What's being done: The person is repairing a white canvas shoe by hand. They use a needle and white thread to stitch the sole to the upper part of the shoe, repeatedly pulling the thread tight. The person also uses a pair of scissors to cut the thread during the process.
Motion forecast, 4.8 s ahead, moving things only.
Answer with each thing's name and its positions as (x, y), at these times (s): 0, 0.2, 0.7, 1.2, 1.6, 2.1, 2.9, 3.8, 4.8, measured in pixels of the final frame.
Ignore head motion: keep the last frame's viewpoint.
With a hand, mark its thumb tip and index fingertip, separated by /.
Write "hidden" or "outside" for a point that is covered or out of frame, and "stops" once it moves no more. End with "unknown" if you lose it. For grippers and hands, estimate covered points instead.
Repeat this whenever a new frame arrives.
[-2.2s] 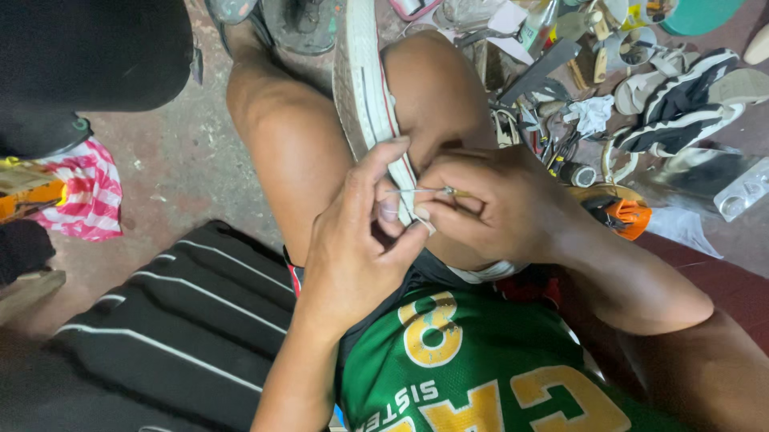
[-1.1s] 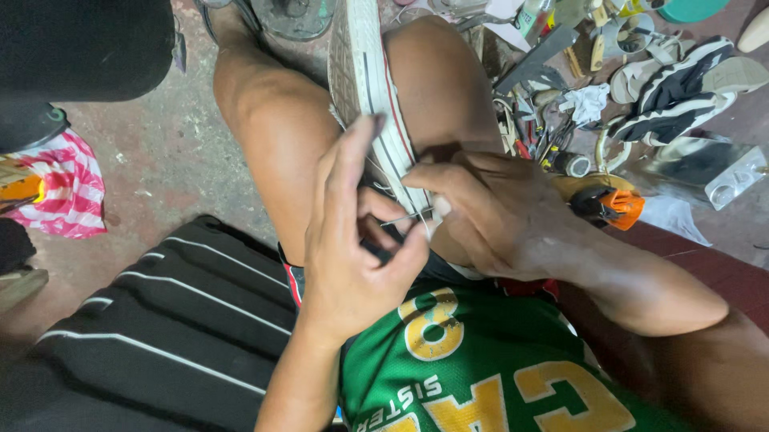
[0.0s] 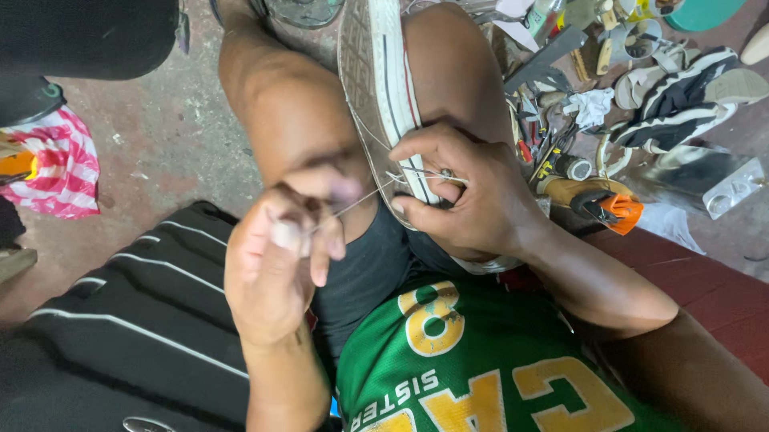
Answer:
white canvas shoe: (384, 94) (380, 94) (391, 92) (386, 105) (382, 104) (375, 109) (389, 107) (388, 103) (392, 92)
wooden-handled stitching awl: (445, 175) (437, 178) (437, 174) (473, 180) (462, 177) (441, 173) (438, 149) hidden (507, 149)
white thread: (367, 197) (389, 179) (319, 182) (360, 161) (344, 138) (346, 142) (338, 138) (360, 142) (329, 157)
left hand: (287, 216)/(306, 222) (370, 188)/(351, 173) (232, 185)/(205, 200) (393, 190)/(367, 188) (392, 188)/(364, 188) (383, 182)/(358, 207) (391, 201)/(376, 177) (418, 194)/(357, 214) (448, 215)/(391, 183)
right hand: (400, 202)/(402, 152) (395, 201)/(396, 155) (397, 193)/(401, 150) (449, 237)/(454, 116) (453, 177)/(394, 172) (423, 189)/(427, 185) (428, 162)/(440, 178) (419, 162)/(434, 170) (498, 114)/(500, 143)

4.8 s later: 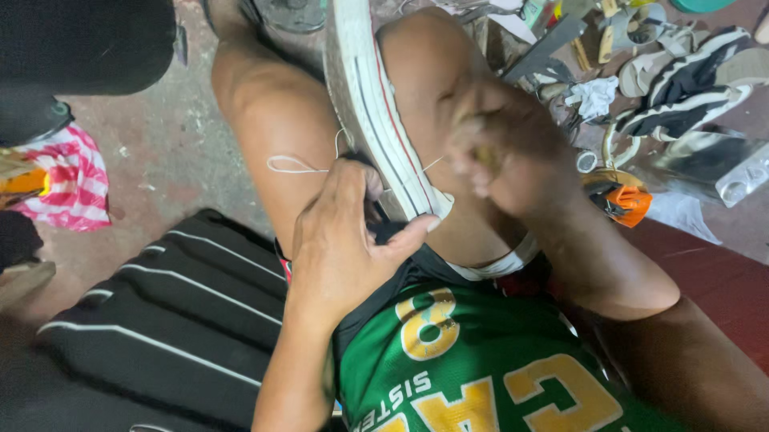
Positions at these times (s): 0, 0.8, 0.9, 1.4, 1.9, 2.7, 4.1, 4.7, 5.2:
white canvas shoe: (368, 102) (374, 107) (369, 108) (366, 106) (364, 106) (371, 117) (369, 110) (372, 114) (375, 116)
wooden-handled stitching awl: (481, 154) hidden hidden hidden hidden (466, 176) (465, 166) (459, 167) (439, 177)
white thread: (306, 168) (424, 130) (421, 131) (421, 128) (419, 132) (418, 134) (391, 191) (398, 187) (384, 205)
left hand: (429, 220)/(370, 190) (418, 221)/(377, 197) (417, 223)/(377, 197) (416, 222)/(377, 195) (425, 213)/(375, 191) (421, 215)/(377, 187) (372, 196)/(363, 191) (392, 199)/(376, 189) (362, 227)/(351, 220)
right hand: (469, 120)/(474, 149) (471, 196)/(437, 171) (466, 197)/(437, 174) (467, 198)/(435, 171) (466, 196)/(436, 173) (445, 188)/(432, 176) (437, 181)/(438, 170) stops

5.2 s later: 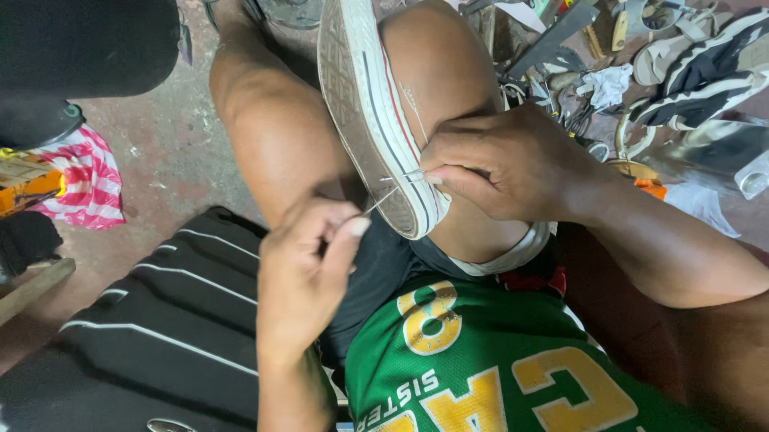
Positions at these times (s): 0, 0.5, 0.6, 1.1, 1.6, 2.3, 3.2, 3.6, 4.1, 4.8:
wooden-handled stitching awl: (437, 169) (419, 170) (418, 170) (410, 170) (443, 164) (472, 162) (424, 167) (462, 168) (426, 169) (435, 149)
white thread: (382, 199) (384, 192) (385, 192) (387, 189) (408, 135) (420, 168) (367, 181) (388, 177) (368, 189) (359, 169)
left hand: (360, 223)/(348, 215) (355, 175)/(364, 170) (361, 177)/(370, 172) (374, 185)/(357, 170) (378, 187)/(366, 174) (415, 210)/(380, 168) (342, 190)/(333, 163) (384, 191)/(379, 132) (404, 201)/(366, 96) (408, 200)/(328, 82)
right hand: (434, 177)/(433, 167) (437, 180)/(433, 167) (436, 179)/(431, 168) (451, 179)/(445, 169) (431, 187)/(481, 164) (450, 186)/(492, 161) (425, 178)/(423, 156) (439, 192)/(441, 180) (400, 194)/(403, 178) (395, 196)/(405, 172)

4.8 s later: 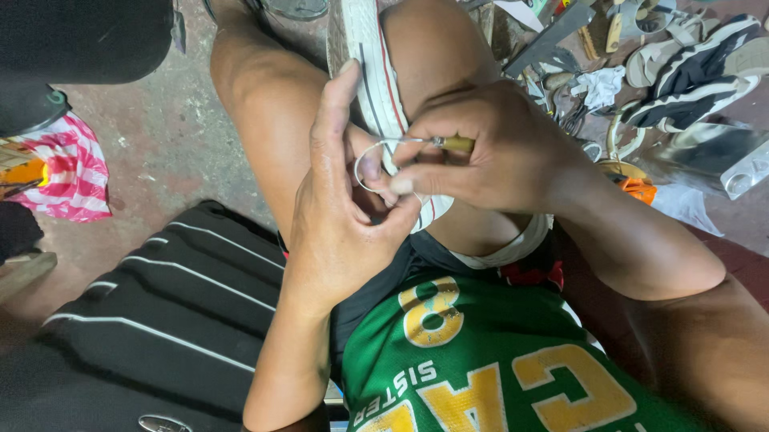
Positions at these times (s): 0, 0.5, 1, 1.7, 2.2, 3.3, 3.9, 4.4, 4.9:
white canvas shoe: (375, 94) (376, 99) (364, 96) (368, 94) (371, 93) (352, 101) (356, 91) (365, 97) (371, 102)
wooden-handled stitching awl: (441, 142) (481, 54) (467, 99) (449, 154) (441, 158) (439, 170) (407, 155) (427, 156) (446, 174)
white thread: (363, 162) (410, 102) (398, 189) (391, 167) (377, 180) (345, 178) (361, 169) (347, 177) (309, 169)
left hand: (412, 194)/(335, 69) (419, 202)/(311, 60) (412, 196)/(307, 72) (378, 167)/(368, 156) (348, 199)/(338, 196) (370, 192)/(345, 171) (361, 180)/(346, 187) (318, 194)/(332, 206) (393, 193)/(363, 191)
right hand: (400, 189)/(409, 165) (426, 77)/(472, 57) (428, 173)/(408, 139) (413, 199)/(412, 135) (404, 193)/(398, 130) (408, 226)/(395, 93) (383, 175)/(395, 151) (415, 174)/(420, 155) (424, 193)/(426, 196)

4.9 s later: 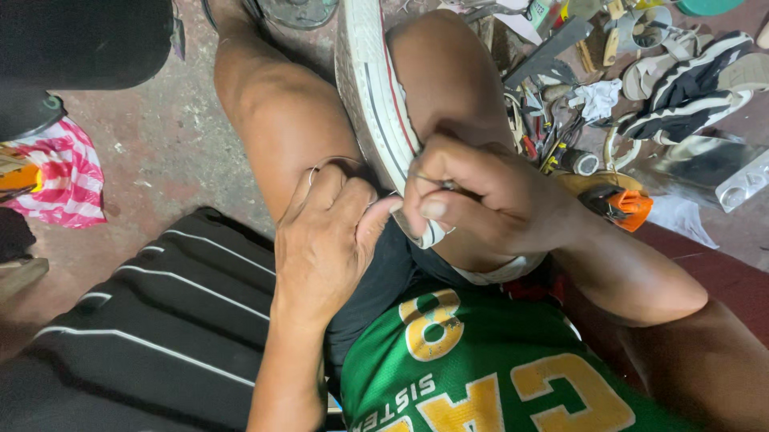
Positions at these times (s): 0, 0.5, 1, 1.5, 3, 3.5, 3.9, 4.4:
wooden-handled stitching awl: (448, 185) (428, 164) (462, 167) hidden hidden hidden (490, 178) (473, 182)
white thread: (315, 178) (337, 161) (402, 209) (322, 185) (327, 180) (308, 182) (296, 185) (295, 182)
left hand: (396, 202)/(366, 200) (416, 217)/(376, 206) (392, 226)/(359, 230) (449, 232)/(386, 213) (436, 227)/(385, 205) (442, 214)/(388, 194) (435, 215)/(392, 186) (431, 212)/(398, 169)
right hand: (427, 203)/(429, 206) (412, 184)/(425, 185) (447, 188)/(456, 197) (485, 168)/(485, 177) (492, 217)/(454, 187) (471, 194)/(449, 180) (450, 187)/(445, 179) (439, 187)/(443, 180)

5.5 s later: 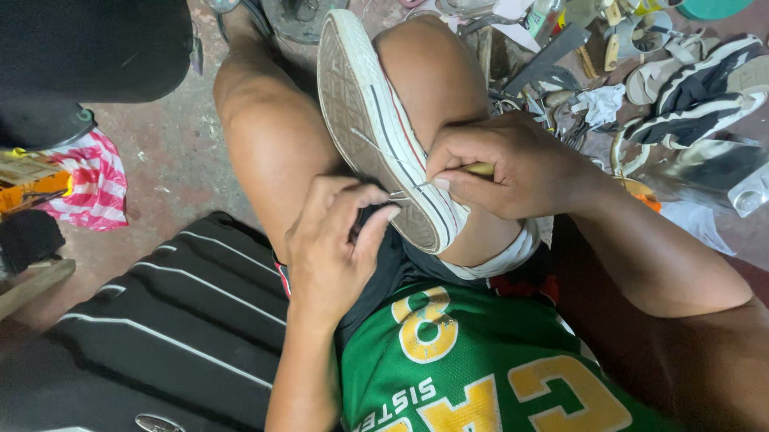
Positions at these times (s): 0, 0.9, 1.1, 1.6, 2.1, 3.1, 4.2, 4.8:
white canvas shoe: (375, 130) (379, 123) (374, 126) (370, 124) (360, 124) (356, 116) (356, 123) (356, 113)
wooden-handled stitching awl: (469, 169) (422, 182) (417, 185) (414, 184) (417, 180) (469, 169) (458, 182) (426, 172)
white thread: (394, 197) (376, 204) (387, 204) (394, 199) (390, 200) (418, 191) (392, 196) (392, 203)
left hand: (392, 210)/(373, 198) (331, 194)/(346, 194) (360, 195)/(372, 189) (382, 202)/(376, 200) (378, 198)/(363, 191) (415, 205)/(379, 169) (378, 202)/(378, 155) (403, 205)/(369, 123)
right hand: (442, 184)/(438, 177) (437, 187)/(434, 175) (437, 192)/(437, 179) (430, 185)/(433, 178) (419, 192)/(450, 177) (444, 191)/(502, 173) (441, 206)/(442, 191) (401, 185)/(395, 168)

